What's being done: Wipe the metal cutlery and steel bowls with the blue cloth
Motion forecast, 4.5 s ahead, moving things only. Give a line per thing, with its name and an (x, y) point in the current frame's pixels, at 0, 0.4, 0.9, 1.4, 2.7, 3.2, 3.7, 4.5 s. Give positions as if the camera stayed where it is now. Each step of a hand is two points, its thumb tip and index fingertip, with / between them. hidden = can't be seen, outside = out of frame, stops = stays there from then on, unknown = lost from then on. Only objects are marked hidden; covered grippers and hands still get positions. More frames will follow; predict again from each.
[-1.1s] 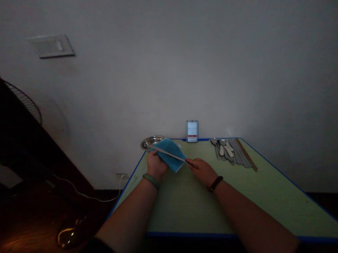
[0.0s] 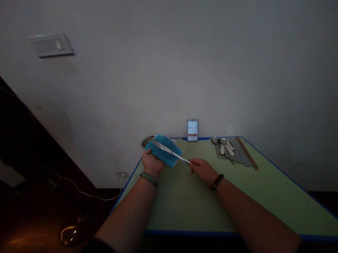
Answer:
metal table knife: (173, 153) (175, 153) (179, 153) (192, 153) hidden hidden hidden hidden
right hand: (190, 164)/(186, 166) (191, 165)/(192, 171) (199, 159)/(203, 166) (213, 153)/(214, 157) unknown

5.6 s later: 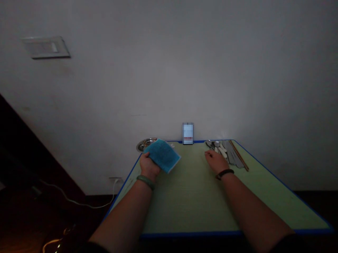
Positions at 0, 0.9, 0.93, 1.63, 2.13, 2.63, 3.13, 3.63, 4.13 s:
blue cloth: (163, 155) (181, 165) (181, 167) (181, 166) (181, 167) (181, 167) (181, 167) (181, 167) (188, 159)
shallow steel bowl: (147, 144) (147, 144) (147, 144) (151, 144) (154, 146) (159, 147) (158, 147) (160, 143) (179, 144)
left hand: (152, 152)/(157, 145) (158, 150)/(161, 150) (157, 151)/(159, 150) (153, 155)/(154, 155) (156, 155)/(157, 158) (160, 156)/(161, 159) (159, 153)/(161, 152) (158, 148)/(158, 146) (175, 159)/(179, 152)
right hand: (206, 154)/(204, 154) (184, 156)/(182, 155) (185, 156)/(183, 155) (186, 155)/(185, 156) (186, 155)/(184, 156) (185, 155)/(184, 157) (185, 156)/(184, 156) (185, 156)/(183, 157) (192, 148)/(184, 147)

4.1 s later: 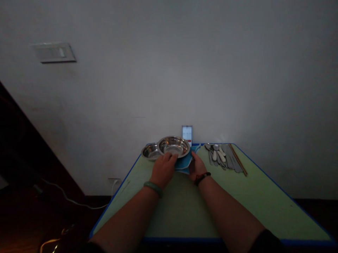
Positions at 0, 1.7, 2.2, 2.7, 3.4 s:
blue cloth: (185, 162) (183, 178) (185, 169) (186, 161) (182, 173)
shallow steel bowl: (174, 147) (181, 160) (173, 150) (172, 151) (179, 156)
left hand: (172, 162)/(177, 155) (170, 163)/(174, 161) (166, 158)/(164, 159) (166, 159)/(162, 154) (172, 164)/(170, 159)

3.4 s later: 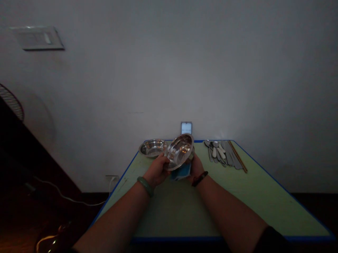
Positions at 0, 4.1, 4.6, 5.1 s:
blue cloth: (182, 171) (183, 158) (186, 149) (181, 160)
shallow steel bowl: (179, 153) (172, 148) (174, 153) (171, 146)
left hand: (172, 161)/(169, 156) (172, 158)/(162, 145) (166, 156)/(163, 145) (171, 154)/(167, 146)
right hand: (186, 147)/(177, 150) (183, 155)/(179, 153) (185, 154)/(182, 151) (180, 156)/(177, 151)

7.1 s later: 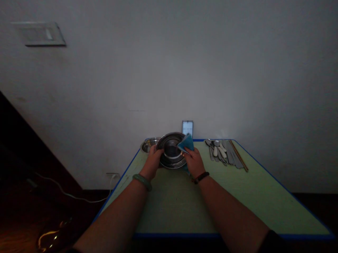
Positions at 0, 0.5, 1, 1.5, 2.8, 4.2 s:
blue cloth: (186, 146) (186, 152) (183, 156) (186, 147) (186, 147) (182, 157)
right hand: (184, 152)/(182, 148) (184, 152)/(183, 147) (182, 153)/(179, 149) (185, 153)/(182, 149) (185, 152)/(182, 149) (187, 153)/(187, 142)

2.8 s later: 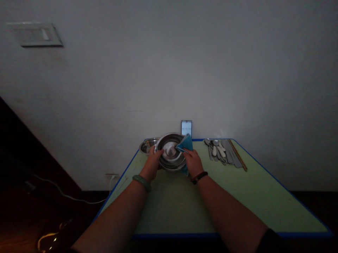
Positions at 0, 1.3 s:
blue cloth: (185, 147) (182, 157)
right hand: (184, 152)/(181, 149) (186, 154)/(187, 142)

